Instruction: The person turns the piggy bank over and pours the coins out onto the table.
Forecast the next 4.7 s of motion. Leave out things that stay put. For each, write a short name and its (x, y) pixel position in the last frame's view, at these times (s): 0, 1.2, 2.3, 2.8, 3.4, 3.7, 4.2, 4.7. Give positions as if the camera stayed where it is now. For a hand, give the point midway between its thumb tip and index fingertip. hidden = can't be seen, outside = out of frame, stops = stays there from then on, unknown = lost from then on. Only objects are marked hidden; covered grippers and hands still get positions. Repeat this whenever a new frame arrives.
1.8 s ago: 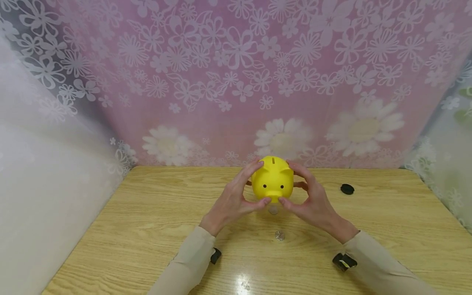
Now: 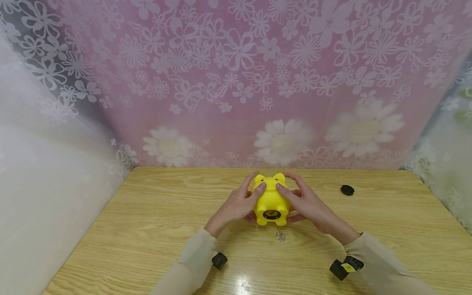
yellow piggy bank: (271, 199) (273, 176) (272, 177) (271, 181) (271, 194) stops
left hand: (268, 177) (271, 192) (269, 193) (269, 181) (268, 171) (267, 174) stops
right hand: (285, 179) (288, 193) (286, 193) (286, 180) stops

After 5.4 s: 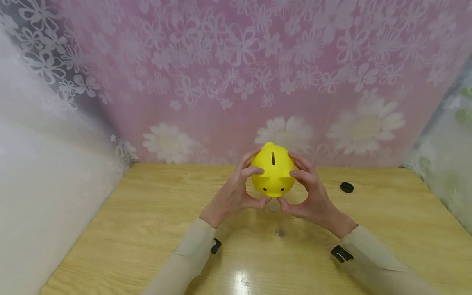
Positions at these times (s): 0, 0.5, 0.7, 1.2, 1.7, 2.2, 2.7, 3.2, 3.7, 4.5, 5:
yellow piggy bank: (273, 170) (272, 173) (272, 173) (272, 174) (272, 176) (271, 183) (271, 194) (272, 196) (272, 195) (276, 175) (275, 175)
left hand: (271, 187) (269, 191) (269, 192) (270, 192) (270, 184) (269, 167) (269, 170) (270, 174) (271, 175) (276, 189) (274, 188)
right hand: (289, 188) (288, 192) (288, 195) (288, 193) (288, 185) (286, 172) (285, 173) (285, 177) (285, 177) (293, 188) (291, 188)

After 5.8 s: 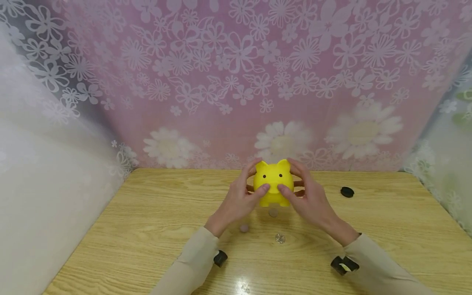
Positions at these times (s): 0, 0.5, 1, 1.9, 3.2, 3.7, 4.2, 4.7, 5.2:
yellow piggy bank: (274, 184) (274, 203) (274, 205) (273, 195) (272, 175) (273, 179) (272, 186) (274, 207) (274, 209)
left hand: (271, 173) (271, 179) (271, 181) (271, 178) (269, 192) (270, 183) (269, 172) (270, 181) (270, 183)
right hand: (287, 175) (286, 181) (286, 183) (286, 179) (290, 194) (291, 184) (286, 175) (286, 184) (285, 186)

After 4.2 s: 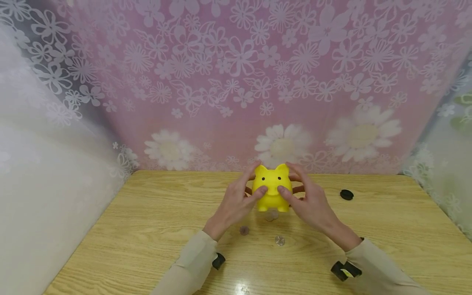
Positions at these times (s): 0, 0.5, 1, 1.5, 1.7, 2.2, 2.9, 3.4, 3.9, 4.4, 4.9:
yellow piggy bank: (272, 188) (274, 209) (274, 211) (273, 208) (272, 207) (273, 177) (273, 177) (274, 180) (274, 183) (272, 200) (273, 202)
left hand: (269, 174) (270, 183) (270, 185) (271, 185) (270, 185) (273, 182) (270, 195) (270, 194) (271, 187) (270, 178) (272, 183)
right hand: (286, 177) (286, 186) (285, 188) (286, 187) (286, 187) (287, 180) (292, 195) (292, 194) (291, 187) (285, 180) (288, 181)

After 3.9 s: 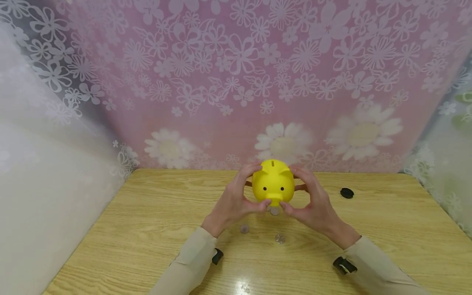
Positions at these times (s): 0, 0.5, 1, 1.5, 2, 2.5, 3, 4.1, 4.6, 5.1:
yellow piggy bank: (274, 182) (272, 198) (274, 200) (273, 201) (273, 204) (273, 205) (274, 173) (274, 204) (276, 208) (276, 209)

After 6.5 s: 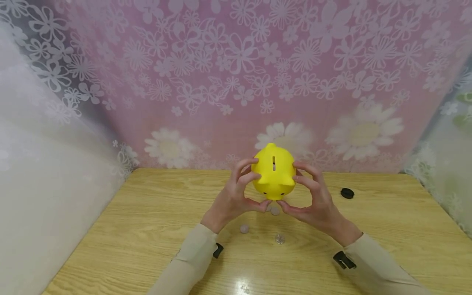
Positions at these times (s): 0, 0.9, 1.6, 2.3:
yellow piggy bank: (274, 172) (274, 194) (277, 196) (287, 205)
left hand: (269, 189) (272, 175) (276, 182) (279, 198)
right hand: (292, 190) (287, 179) (287, 185) (294, 201)

